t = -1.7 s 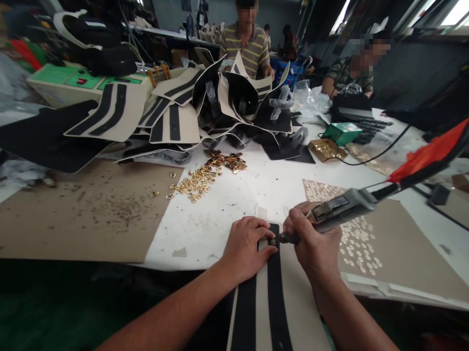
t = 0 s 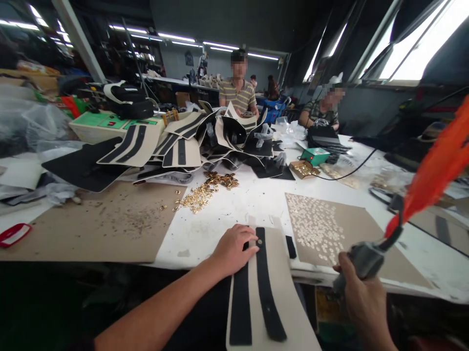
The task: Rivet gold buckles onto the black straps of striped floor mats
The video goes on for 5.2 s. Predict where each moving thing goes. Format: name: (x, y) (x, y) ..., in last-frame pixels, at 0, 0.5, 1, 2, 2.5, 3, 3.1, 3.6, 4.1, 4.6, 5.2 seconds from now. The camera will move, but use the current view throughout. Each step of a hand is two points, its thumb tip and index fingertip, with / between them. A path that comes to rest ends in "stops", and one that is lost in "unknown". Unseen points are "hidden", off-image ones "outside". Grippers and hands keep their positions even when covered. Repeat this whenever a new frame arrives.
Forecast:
beige panel with black straps and wrapped handle: (260, 291) (260, 271) (218, 274) (202, 256) (223, 243) stops
left hand: (255, 249)/(260, 242) (262, 311)/(272, 288) (193, 289)/(217, 267) (190, 236)/(199, 234) (213, 224)/(216, 222) stops

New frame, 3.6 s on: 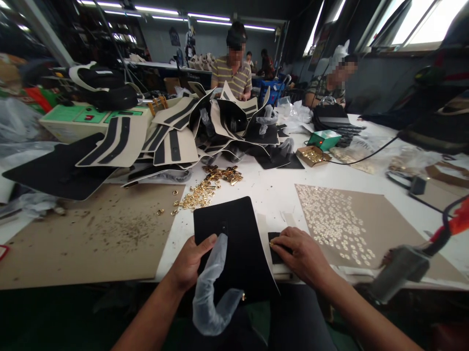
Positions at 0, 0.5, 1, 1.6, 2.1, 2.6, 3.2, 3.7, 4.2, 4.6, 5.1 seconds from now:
beige panel with black straps and wrapped handle: (233, 253) (232, 252) (232, 252) (233, 252) (235, 260) (276, 326) outside (292, 338) (285, 305) (285, 303) (282, 305)
left hand: (218, 235)/(224, 228) (219, 236)/(223, 230) (218, 235)/(223, 227) (219, 235)/(223, 228) (222, 245)/(226, 235) (268, 315)/(266, 285) outside/(288, 326) (289, 302)/(284, 302) (282, 294)/(279, 283) (282, 295)/(280, 285) (279, 284)/(278, 276)
right hand: (274, 245)/(271, 244) (275, 244)/(270, 245) (277, 242)/(271, 240) (275, 245)/(272, 247) (288, 248)/(281, 236) (301, 326)/(288, 303) outside (293, 301)/(284, 287) (283, 237)/(280, 240) (280, 240)/(278, 244) (315, 254)/(292, 248)

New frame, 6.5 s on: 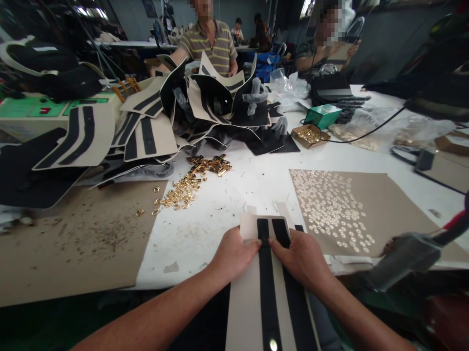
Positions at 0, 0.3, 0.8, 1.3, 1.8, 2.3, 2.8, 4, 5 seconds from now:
grey electric screwdriver on orange strap: (405, 259) (405, 259) (405, 259) (405, 259) (385, 253) (390, 260) stops
beige panel with black straps and wrapped handle: (270, 291) (270, 293) (270, 295) (273, 290) (271, 284) (273, 276) (276, 265) (272, 317) (267, 302)
left hand: (261, 241)/(261, 240) (261, 241)/(262, 237) (259, 242)/(261, 219) (268, 242)/(265, 231) (270, 242)/(265, 230) (272, 243)/(265, 229) (272, 243)/(264, 228) (268, 252)/(266, 241) (269, 250)/(265, 233)
right hand: (272, 237)/(275, 242) (272, 237)/(276, 242) (272, 237)/(275, 234) (339, 266)/(335, 251) (364, 263)/(367, 262) (414, 257)/(393, 244) (389, 244)/(378, 243) (392, 292)/(386, 279) (265, 237)/(266, 241)

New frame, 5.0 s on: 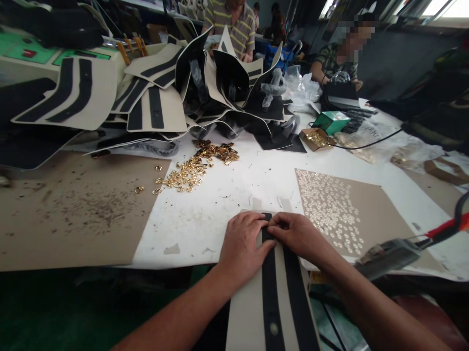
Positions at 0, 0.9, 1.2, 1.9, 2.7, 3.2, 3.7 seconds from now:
grey electric screwdriver on orange strap: (388, 258) (384, 266) (405, 248) (329, 202) (309, 195) (365, 211) hidden
beige panel with black straps and wrapped handle: (270, 291) (272, 303) (272, 301) (271, 292) (270, 285) (273, 286) (271, 289)
right hand: (271, 229)/(271, 233) (356, 257)/(355, 267) (358, 240)/(347, 234) (287, 201)/(289, 214) (269, 209)/(279, 214) (322, 207)/(318, 224) unknown

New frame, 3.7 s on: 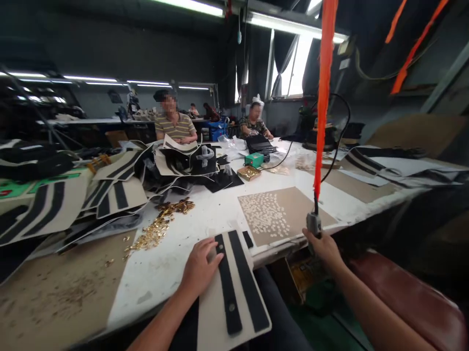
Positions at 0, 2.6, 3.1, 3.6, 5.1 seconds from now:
left hand: (218, 254)/(218, 245) (183, 308)/(187, 301) (170, 293)/(173, 292) (91, 332)/(93, 323) outside

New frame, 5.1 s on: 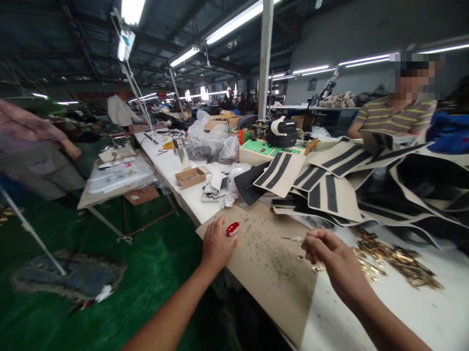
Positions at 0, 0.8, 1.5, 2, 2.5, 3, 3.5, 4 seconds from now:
small white needle-tip applicator: (297, 239) hidden hidden (263, 224) (239, 221) (249, 216) (317, 245) (334, 258)
gold ring buckle: hidden hidden hidden (261, 255) (268, 254) (276, 253) (283, 253) (298, 262)
left hand: (232, 236)/(225, 217) (306, 261)/(302, 262) (303, 259)/(303, 267) (262, 260)/(266, 263) (253, 253)/(254, 254) (254, 248)/(254, 250) (287, 255)/(285, 254) (302, 265)/(299, 263)

